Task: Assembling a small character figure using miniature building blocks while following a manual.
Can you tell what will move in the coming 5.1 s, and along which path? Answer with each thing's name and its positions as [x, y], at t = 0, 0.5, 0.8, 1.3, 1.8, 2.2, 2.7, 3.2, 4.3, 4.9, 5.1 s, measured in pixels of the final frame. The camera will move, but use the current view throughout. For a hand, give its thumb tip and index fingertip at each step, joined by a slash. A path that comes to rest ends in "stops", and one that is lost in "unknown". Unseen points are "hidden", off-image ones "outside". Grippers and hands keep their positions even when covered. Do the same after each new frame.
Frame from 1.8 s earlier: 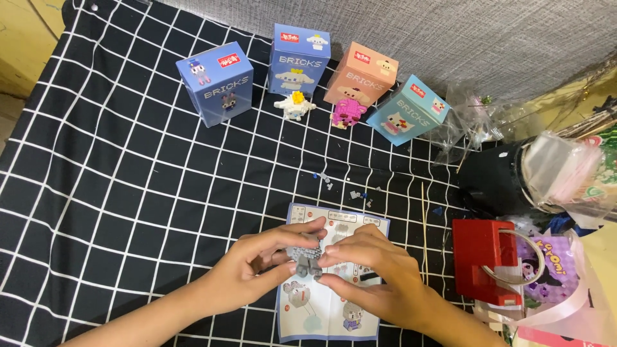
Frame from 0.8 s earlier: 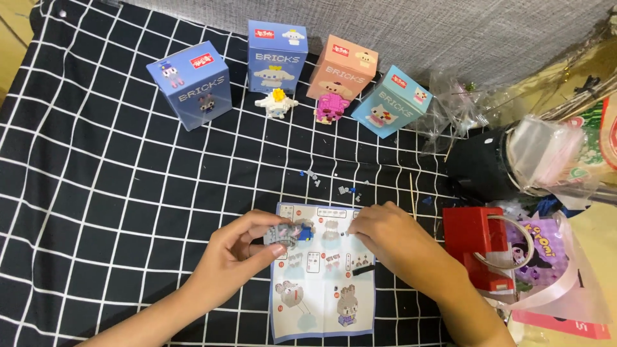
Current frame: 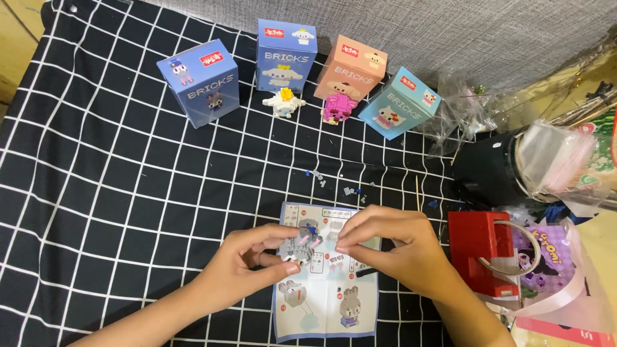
gray brick bunny head: [299, 249] [305, 266] [304, 260] [303, 256] [301, 253] [303, 253] [301, 259] [300, 263] stops
left hand: [295, 269]/[304, 235] [299, 288]/[311, 250] [299, 286]/[311, 245] [300, 280]/[310, 241] [300, 274]/[307, 241] [298, 269]/[311, 242] [296, 274]/[310, 246] [294, 277]/[310, 248] [297, 283]/[311, 253] [295, 276]/[307, 261] [293, 274]/[305, 262]
right hand: [339, 254]/[337, 247] [331, 262]/[325, 252] [327, 257]/[321, 245] [326, 253]/[317, 203] [318, 249]/[315, 208] [334, 261]/[324, 203] [331, 264]/[327, 215] [325, 265]/[324, 234] [326, 266]/[320, 253] [356, 250]/[343, 224] [368, 225]/[362, 226]

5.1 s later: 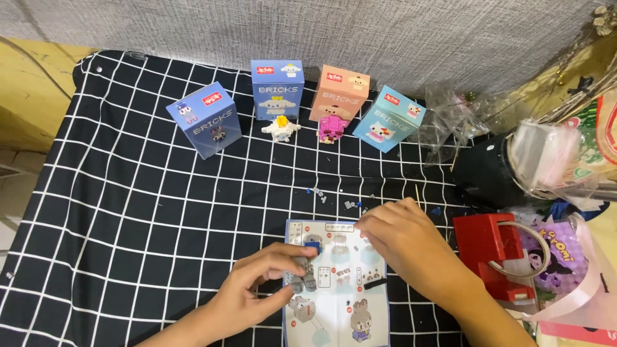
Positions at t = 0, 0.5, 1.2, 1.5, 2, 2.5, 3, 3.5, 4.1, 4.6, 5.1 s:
gray brick bunny head: [301, 278] [279, 242] [321, 330] [326, 326] [335, 299] [338, 301] [330, 300] [332, 301] [330, 298] [329, 298] [325, 301]
left hand: [293, 287]/[304, 274] [282, 253]/[280, 235] [320, 343]/[329, 321] [326, 334]/[330, 318] [332, 309]/[339, 299] [332, 306]/[337, 297] [329, 305]/[331, 297] stops
right hand: [365, 235]/[359, 237] [368, 249]/[368, 255] [386, 220]/[376, 223] [362, 213]/[358, 213] [362, 210]/[363, 214] [360, 310]/[350, 305] [353, 312]/[344, 310] [356, 315]/[344, 306] [356, 310]/[342, 304] [352, 315]/[345, 308] [351, 321]/[345, 314]

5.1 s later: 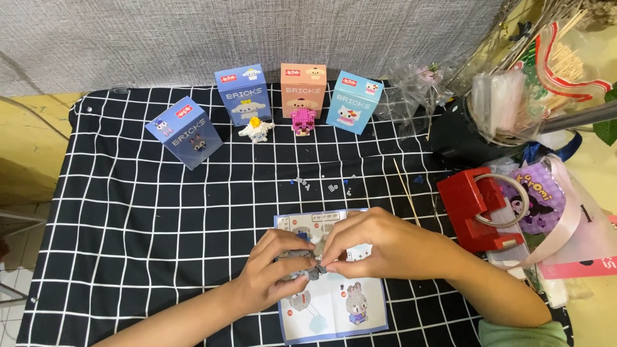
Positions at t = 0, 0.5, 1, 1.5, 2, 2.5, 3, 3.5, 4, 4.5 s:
gray brick bunny head: [306, 265] [300, 274] [298, 279] [300, 290] [294, 305] [290, 314] [299, 231] [316, 161] [312, 157] [311, 155]
left hand: [310, 273]/[313, 263] [302, 286]/[308, 277] [297, 288]/[303, 277] [297, 297]/[304, 284] [300, 314]/[301, 303] [297, 307]/[296, 312] [306, 238]/[309, 222] [313, 157]/[316, 150] [310, 153]/[310, 149] [308, 149]/[310, 147]
right hand: [328, 275]/[321, 270] [322, 285]/[312, 277] [318, 286]/[308, 280] [322, 297]/[307, 290] [324, 313]/[311, 301] [327, 318]/[308, 307] [314, 236]/[306, 225] [324, 156]/[317, 147] [318, 151]/[311, 144] [318, 149]/[311, 147]

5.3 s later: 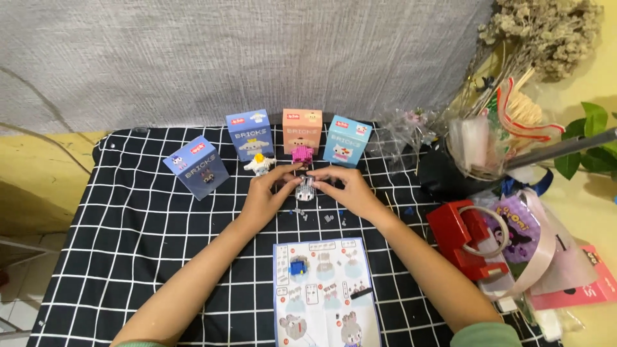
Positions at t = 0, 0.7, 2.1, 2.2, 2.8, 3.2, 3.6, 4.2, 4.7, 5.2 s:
gray brick bunny head: [305, 188] [313, 229] [307, 187] [306, 187] [313, 184] [318, 208] [319, 218] [319, 222] [317, 221] [333, 246]
left hand: [301, 181]/[304, 167] [305, 215]/[317, 203] [304, 180]/[305, 177] [304, 181]/[304, 179] [307, 207]/[310, 174] [314, 234]/[313, 190] [317, 242]/[315, 201] [314, 240]/[313, 201] [315, 239]/[314, 200] [292, 285]/[291, 254]
right hand: [315, 184]/[308, 171] [322, 218]/[315, 208] [310, 180]/[305, 175] [309, 180]/[305, 176] [318, 178]/[314, 167] [330, 198]/[323, 189] [337, 221]/[326, 197] [334, 224]/[326, 199] [329, 237]/[314, 202] [334, 261]/[317, 241]

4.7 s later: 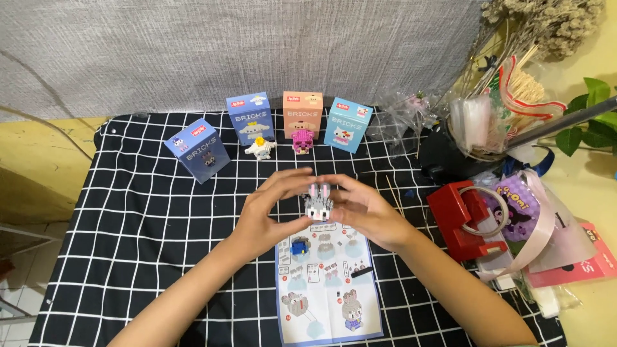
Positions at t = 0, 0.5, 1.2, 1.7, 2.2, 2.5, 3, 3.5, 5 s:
gray brick bunny head: [318, 204] [334, 230] [326, 232] stops
blue brick figure body: [299, 247] [299, 247] [309, 246] [312, 235] [371, 110] [384, 98] [412, 99] [365, 179] [284, 202]
left hand: [316, 219]/[315, 179] [293, 265]/[293, 235] [304, 257]/[310, 236] [287, 213]/[290, 225] outside/[422, 337] outside outside [325, 236]/[328, 223] [291, 210]/[280, 192]
right hand: [329, 215]/[314, 183] [335, 242]/[318, 224] [331, 248]/[313, 223] [317, 248]/[305, 231] [373, 116]/[370, 106] [389, 107]/[384, 97] [416, 109]/[415, 99] [365, 188]/[367, 169] [332, 204]/[328, 202]

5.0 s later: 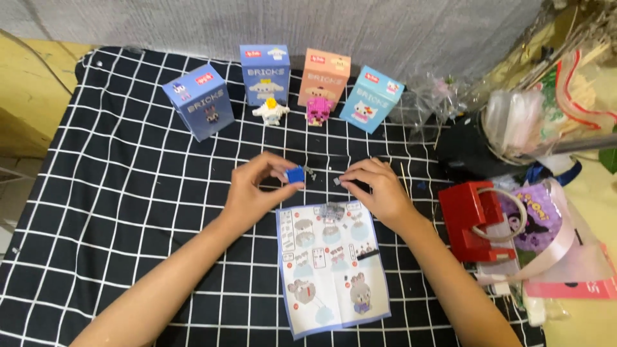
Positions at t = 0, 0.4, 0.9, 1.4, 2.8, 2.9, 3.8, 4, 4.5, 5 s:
blue brick figure body: [295, 175] [306, 180] [311, 193] [313, 197] [315, 194] [310, 186] [280, 147] [282, 148] [302, 161] [304, 166]
left hand: [305, 186]/[296, 164] [309, 190]/[311, 176] [304, 192]/[315, 183] [307, 197]/[314, 190] [314, 202]/[317, 180] [316, 200]/[316, 175] [280, 155]/[279, 134] [281, 157]/[281, 135] [301, 175]/[300, 150] [304, 182]/[302, 156]
right hand: [345, 184]/[341, 182] [347, 175]/[343, 171] [328, 199]/[323, 193] [326, 202]/[323, 193] [335, 193]/[328, 191] [339, 188]/[333, 179] [316, 172]/[311, 173] [315, 174]/[315, 175] [333, 158]/[329, 160] [311, 174]/[305, 172]

